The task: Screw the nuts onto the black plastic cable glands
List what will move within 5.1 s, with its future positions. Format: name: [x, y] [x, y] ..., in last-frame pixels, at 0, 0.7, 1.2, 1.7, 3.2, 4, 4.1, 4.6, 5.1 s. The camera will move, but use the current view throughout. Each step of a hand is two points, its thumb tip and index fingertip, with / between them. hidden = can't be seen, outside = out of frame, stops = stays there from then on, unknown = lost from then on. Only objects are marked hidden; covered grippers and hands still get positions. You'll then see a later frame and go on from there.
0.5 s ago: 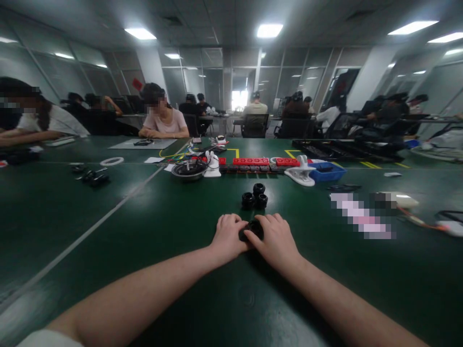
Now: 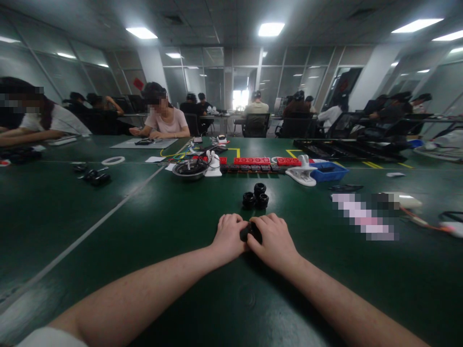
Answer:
right hand: [252, 233]/[250, 225] [249, 243]/[247, 241] [255, 241]/[255, 245] [256, 234]/[264, 237] [254, 234]/[253, 224] [245, 243]/[246, 235] [246, 244]/[248, 238] [255, 238]/[255, 243] [256, 230]/[263, 239]

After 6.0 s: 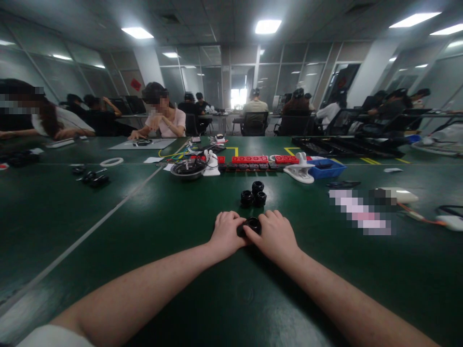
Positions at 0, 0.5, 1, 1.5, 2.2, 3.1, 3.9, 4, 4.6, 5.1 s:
left hand: [251, 238]/[247, 224] [250, 238]/[248, 227] [245, 237]/[246, 229] [244, 236]/[247, 229] [248, 238]/[245, 223] [252, 239]/[245, 224] [256, 242]/[246, 226] [257, 245]/[247, 229] [254, 246]/[248, 232] [252, 243]/[247, 232]
right hand: [247, 225]/[259, 228] [250, 229]/[254, 224] [242, 234]/[245, 226] [240, 239]/[243, 235] [249, 238]/[251, 241] [254, 231]/[261, 236] [253, 228]/[259, 209] [252, 228]/[260, 207] [247, 234]/[256, 227] [249, 233]/[253, 226]

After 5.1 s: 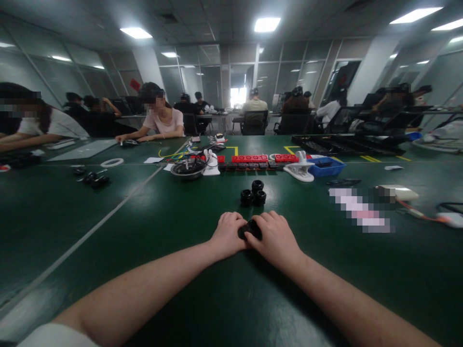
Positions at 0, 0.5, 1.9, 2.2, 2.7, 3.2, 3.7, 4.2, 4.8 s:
left hand: [252, 242]/[248, 230] [250, 241]/[246, 231] [255, 241]/[245, 228] [255, 241]/[245, 229] [254, 241]/[246, 229] [253, 241]/[247, 230] [253, 241]/[247, 229] [247, 237]/[246, 229] [244, 235]/[247, 229]
right hand: [249, 232]/[253, 225] [245, 235]/[246, 223] [253, 232]/[258, 238] [252, 231]/[260, 231] [246, 230]/[260, 228] [248, 228]/[256, 222] [252, 230]/[253, 221] [250, 235]/[247, 222] [247, 238]/[241, 226]

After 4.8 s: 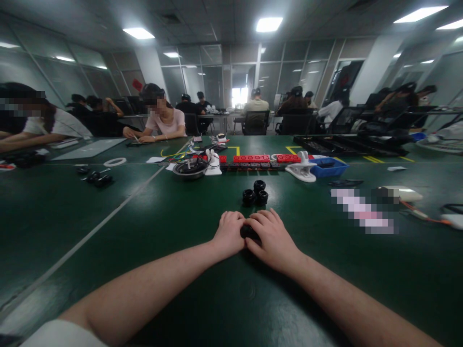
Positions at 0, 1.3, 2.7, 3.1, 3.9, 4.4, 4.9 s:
left hand: [246, 235]/[249, 229] [253, 239]/[246, 227] [257, 241]/[247, 230] [256, 241]/[247, 230] [246, 236]/[248, 229] [246, 235]/[249, 229] [250, 236]/[246, 227]
right hand: [249, 238]/[244, 226] [255, 238]/[254, 240] [248, 231]/[263, 229] [248, 229]/[262, 230] [248, 234]/[248, 224] [245, 238]/[246, 232] [252, 235]/[255, 241]

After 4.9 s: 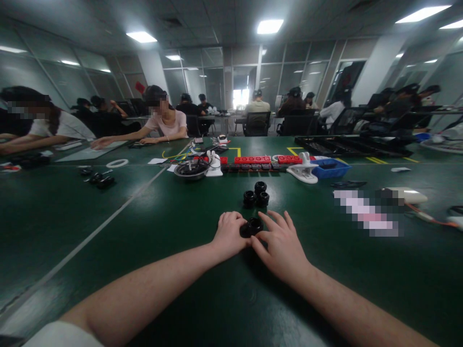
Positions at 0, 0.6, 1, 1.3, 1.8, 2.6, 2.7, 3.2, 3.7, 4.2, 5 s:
left hand: [251, 238]/[247, 229] [258, 242]/[248, 230] [255, 243]/[249, 232] [254, 241]/[249, 232] [254, 239]/[250, 232] [248, 236]/[248, 233] [249, 237]/[249, 232] [254, 240]/[247, 231] [258, 242]/[248, 230] [260, 247]/[249, 232] [257, 246]/[251, 235]
right hand: [253, 237]/[256, 243] [251, 229]/[264, 231] [248, 230]/[263, 230] [252, 230]/[256, 222] [256, 232]/[253, 223] [247, 242]/[245, 235] [248, 243]/[247, 238] [256, 243]/[257, 245] [256, 235]/[264, 240] [255, 230]/[265, 236] [255, 234]/[257, 230]

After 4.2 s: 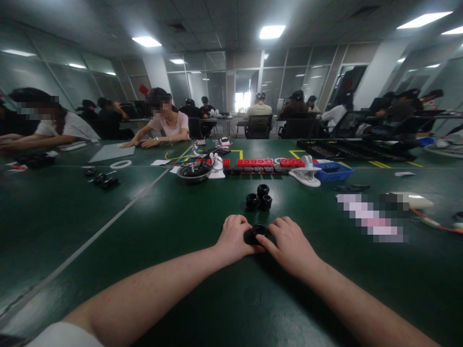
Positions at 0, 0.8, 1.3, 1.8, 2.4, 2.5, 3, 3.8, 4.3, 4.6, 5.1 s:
black plastic cable gland body: [250, 237] [252, 239] [253, 240] [255, 240] [257, 240] [257, 240] [256, 236] [256, 236] [251, 229] [237, 217] [200, 199]
black plastic gland nut: [261, 233] [263, 234] [264, 236] [268, 225] [291, 208] [290, 209] [282, 227] [280, 237] stops
left hand: [264, 251]/[253, 235] [260, 250]/[254, 238] [259, 251]/[255, 239] [268, 257]/[256, 237] [267, 256]/[257, 238] [267, 256]/[256, 238] [265, 251]/[253, 234] [266, 251]/[256, 229] [260, 240]/[249, 226] [245, 226]/[236, 216] [207, 203]/[198, 197]
right hand: [259, 234]/[268, 239] [259, 237]/[261, 234] [262, 245]/[259, 232] [271, 234]/[266, 218] [285, 216]/[292, 198] [284, 218]/[288, 201] [279, 234]/[279, 222] [278, 245]/[277, 230] stops

